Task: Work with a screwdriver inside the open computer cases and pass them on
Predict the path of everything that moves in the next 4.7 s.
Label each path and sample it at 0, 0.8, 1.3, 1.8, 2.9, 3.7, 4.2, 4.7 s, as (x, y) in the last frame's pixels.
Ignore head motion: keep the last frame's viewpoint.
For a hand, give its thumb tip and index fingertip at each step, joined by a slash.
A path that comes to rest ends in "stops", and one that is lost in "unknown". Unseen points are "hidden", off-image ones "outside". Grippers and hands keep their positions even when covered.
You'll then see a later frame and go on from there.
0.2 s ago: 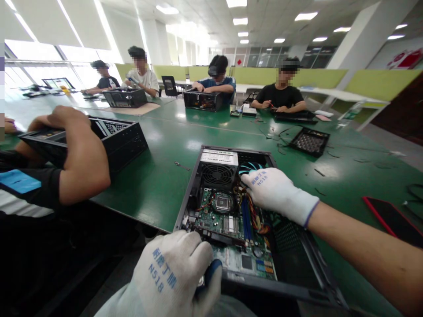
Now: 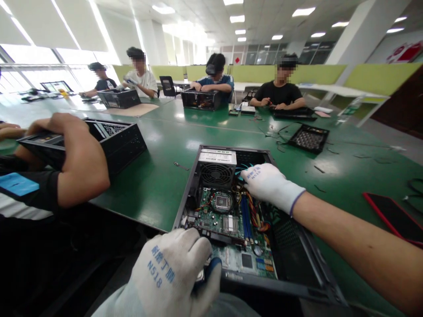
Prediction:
black computer case with green motherboard: (237, 225) (234, 222) (234, 222) (234, 222) (234, 222) (173, 184) (121, 164) (121, 164)
CPU cooler with teal fan: (246, 174) (248, 176) (246, 176) (243, 177) (252, 173) (162, 143) stops
black computer case with blue motherboard: (201, 100) (201, 100) (201, 100) (201, 100) (201, 100) (201, 100) (208, 125) (209, 126)
left hand: (210, 261)/(203, 265) (225, 208)/(227, 197) (222, 206)/(224, 196) (224, 206)/(226, 194) (235, 205)/(232, 191) (147, 179)/(148, 180) (69, 176)/(85, 175) (171, 205)/(174, 201)
right hand: (247, 183)/(247, 182) (242, 175)/(246, 171) (243, 176)/(246, 171) (243, 177)/(245, 171) (259, 166)/(258, 159) (210, 161)/(207, 155) (182, 141)/(186, 135) (204, 130)/(206, 123)

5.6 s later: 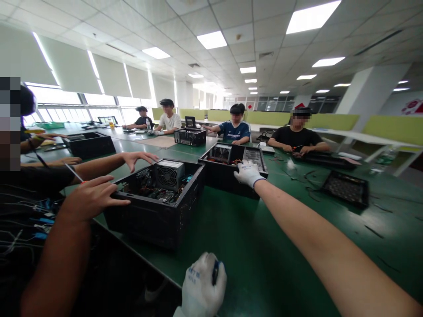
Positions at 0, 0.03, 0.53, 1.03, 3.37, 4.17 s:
black computer case with blue motherboard: (233, 167) (234, 167) (234, 170) (244, 187) (301, 291) (281, 297)
left hand: (217, 266)/(216, 258) (217, 265)/(216, 258) (217, 263)/(217, 263) (218, 262)/(217, 265) outside (257, 259)/(259, 247)
right hand: (234, 171)/(239, 167) (235, 171)/(240, 167) (238, 173)/(243, 169) (252, 198)/(258, 192) (279, 241)/(281, 229) (283, 241)/(284, 229)

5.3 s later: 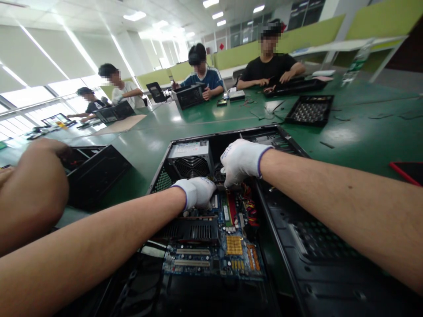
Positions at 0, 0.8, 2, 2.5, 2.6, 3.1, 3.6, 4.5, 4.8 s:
black computer case with blue motherboard: (228, 229) (228, 229) (219, 218) (197, 207) (167, 211) (113, 187) (74, 179) stops
CPU cooler with black fan: (222, 174) (220, 174) (204, 198) (204, 198) (204, 198) (204, 198) hidden hidden hidden
black computer case with black motherboard: (190, 97) (190, 97) (190, 97) (190, 97) (190, 97) (190, 97) (179, 124) (186, 166) (193, 189)
left hand: (209, 209)/(210, 195) (210, 211)/(212, 193) outside/(173, 316) (65, 177)/(95, 171) (64, 183)/(97, 176) (179, 227)/(182, 222) (171, 221)/(171, 224) (169, 222)/(169, 224) (152, 239)/(152, 242)

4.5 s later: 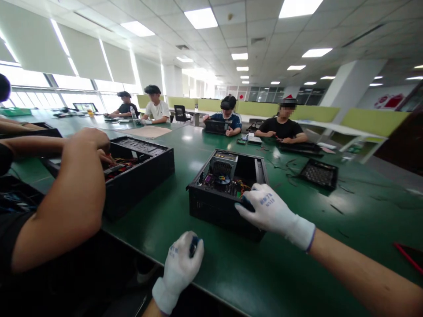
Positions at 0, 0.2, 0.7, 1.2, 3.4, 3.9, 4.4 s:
black computer case with black motherboard: (228, 192) (245, 217) (275, 257) (271, 272) (264, 276) stops
left hand: (199, 240)/(197, 242) (193, 252)/(192, 255) (260, 309)/(252, 311) outside (239, 246)/(239, 237) (239, 243)/(239, 235) (240, 256)/(242, 235)
right hand: (237, 204)/(249, 204) (268, 254)/(281, 253) outside outside unknown

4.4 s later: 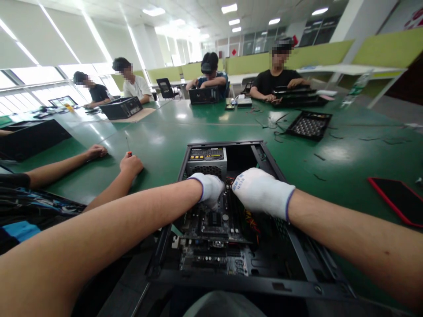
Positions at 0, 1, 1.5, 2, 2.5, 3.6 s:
black computer case with black motherboard: (231, 220) (209, 218) (153, 189) (88, 158) stops
left hand: (214, 210)/(219, 194) (195, 263)/(186, 270) (147, 234)/(151, 234) (176, 211)/(177, 205) (198, 201)/(198, 200) (230, 181)/(228, 183)
right hand: (242, 202)/(241, 200) (300, 208)/(281, 193) (219, 172)/(216, 168) unknown

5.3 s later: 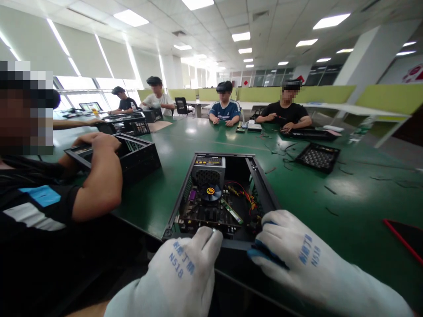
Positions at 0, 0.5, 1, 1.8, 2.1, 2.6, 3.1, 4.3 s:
black computer case with loose RAM stick: (221, 207) (208, 238) (209, 249) (225, 243) (223, 240) (208, 232) (210, 232) (206, 229)
CPU cooler with dark blue fan: (211, 192) (211, 192) (215, 211) (239, 212) (239, 209) (238, 205) hidden hidden

